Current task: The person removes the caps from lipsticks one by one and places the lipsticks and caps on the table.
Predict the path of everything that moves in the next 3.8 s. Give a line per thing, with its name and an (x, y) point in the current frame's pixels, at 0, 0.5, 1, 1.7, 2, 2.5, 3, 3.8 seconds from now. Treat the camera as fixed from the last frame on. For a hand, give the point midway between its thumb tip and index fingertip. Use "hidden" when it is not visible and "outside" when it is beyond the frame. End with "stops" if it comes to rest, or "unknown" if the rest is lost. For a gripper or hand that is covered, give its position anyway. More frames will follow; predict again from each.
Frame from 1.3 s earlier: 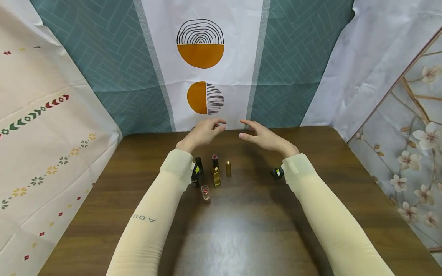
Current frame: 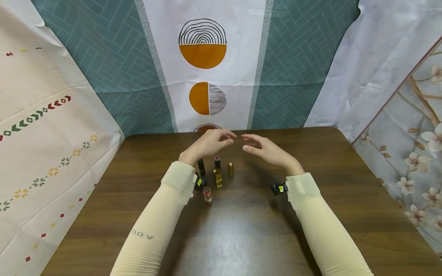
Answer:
left hand: (233, 140) (235, 144) (237, 152) (236, 162) (235, 165) (234, 168) (232, 169) (234, 160)
right hand: (240, 142) (241, 146) (240, 154) (239, 163) (239, 165) (237, 167) stops

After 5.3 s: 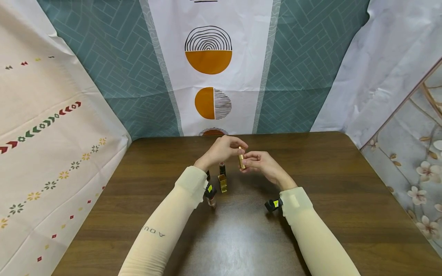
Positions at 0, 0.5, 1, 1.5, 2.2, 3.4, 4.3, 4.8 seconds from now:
slim gold lipstick tube: (242, 162) (242, 160) (243, 157) (248, 155) (265, 144) (277, 151) (278, 159) (280, 159)
gold bullet-shaped lipstick cap: (240, 151) (242, 147) (243, 145) (236, 131) (253, 139) (266, 154) (269, 161) (273, 161)
left hand: (244, 150) (246, 146) (246, 144) (239, 128) (256, 133) (267, 150) (271, 159) (276, 159)
right hand: (240, 161) (240, 158) (240, 157) (245, 158) (263, 146) (274, 153) (277, 161) (278, 162)

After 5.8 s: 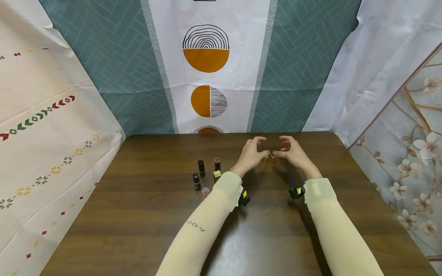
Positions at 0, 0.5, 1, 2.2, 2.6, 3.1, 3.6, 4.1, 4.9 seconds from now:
left hand: (265, 145) (257, 138) (239, 149) (222, 169) (222, 173) (221, 177) (221, 179) (221, 176) (223, 169)
right hand: (275, 145) (266, 137) (252, 149) (235, 170) (232, 173) (227, 176) (225, 178) (224, 178) (220, 180)

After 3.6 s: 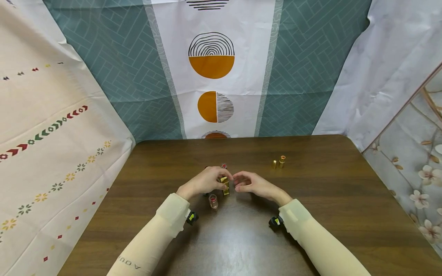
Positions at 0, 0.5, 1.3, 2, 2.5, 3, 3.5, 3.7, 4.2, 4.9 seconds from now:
square black-and-gold lipstick base: (226, 192) (227, 190) (230, 186) (229, 185) (231, 182) (231, 181) (238, 174) (239, 174) (247, 170) (266, 158)
square black-and-gold lipstick cap: (225, 183) (225, 181) (226, 176) (227, 174) (230, 168) (230, 167) (224, 155) (228, 156) (237, 158) (252, 157)
left hand: (227, 185) (227, 182) (229, 176) (231, 168) (231, 164) (232, 163) (226, 149) (230, 151) (239, 154) (256, 154)
right hand: (231, 184) (231, 184) (227, 186) (225, 181) (226, 178) (227, 179) (235, 175) (236, 174) (243, 172) (263, 159)

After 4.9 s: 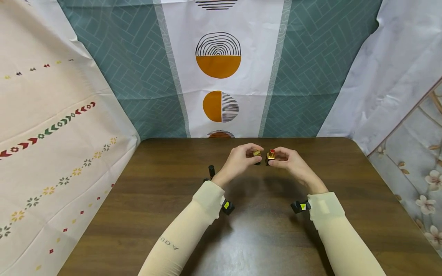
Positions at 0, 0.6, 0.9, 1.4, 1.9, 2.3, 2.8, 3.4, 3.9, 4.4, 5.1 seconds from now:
square black-and-gold lipstick base: (270, 158) (282, 156) (286, 158) (288, 165) (290, 169) stops
square black-and-gold lipstick cap: (257, 157) (271, 157) (275, 159) (280, 169) stops
left hand: (261, 154) (275, 153) (279, 157) (283, 168) (284, 169) (285, 170) (283, 170) (277, 160) (272, 150) (266, 149) (244, 149)
right hand: (268, 159) (279, 157) (283, 160) (286, 167) (287, 172) (286, 173) (288, 172) (291, 153) (283, 152) (271, 150) (261, 152)

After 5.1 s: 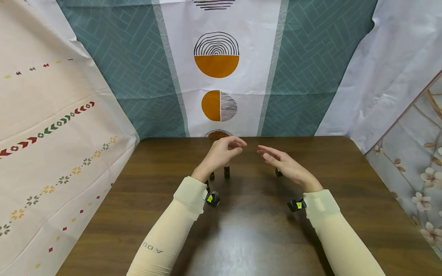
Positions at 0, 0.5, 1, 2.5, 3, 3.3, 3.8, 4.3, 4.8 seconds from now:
round black lipstick tube: (227, 174) (227, 174) (227, 174) (227, 173) (229, 172) (231, 170) (233, 169) (235, 167) (235, 165)
black lipstick cap with pink top: (227, 168) (227, 168) (227, 168) (227, 165) (228, 164) (230, 162) (232, 160) (234, 159) (229, 151)
left hand: (242, 148) (234, 151) (230, 156) (228, 165) (230, 159) (232, 156) (234, 153) (235, 153) (230, 144)
right hand: (259, 151) (254, 155) (248, 159) (232, 167) stops

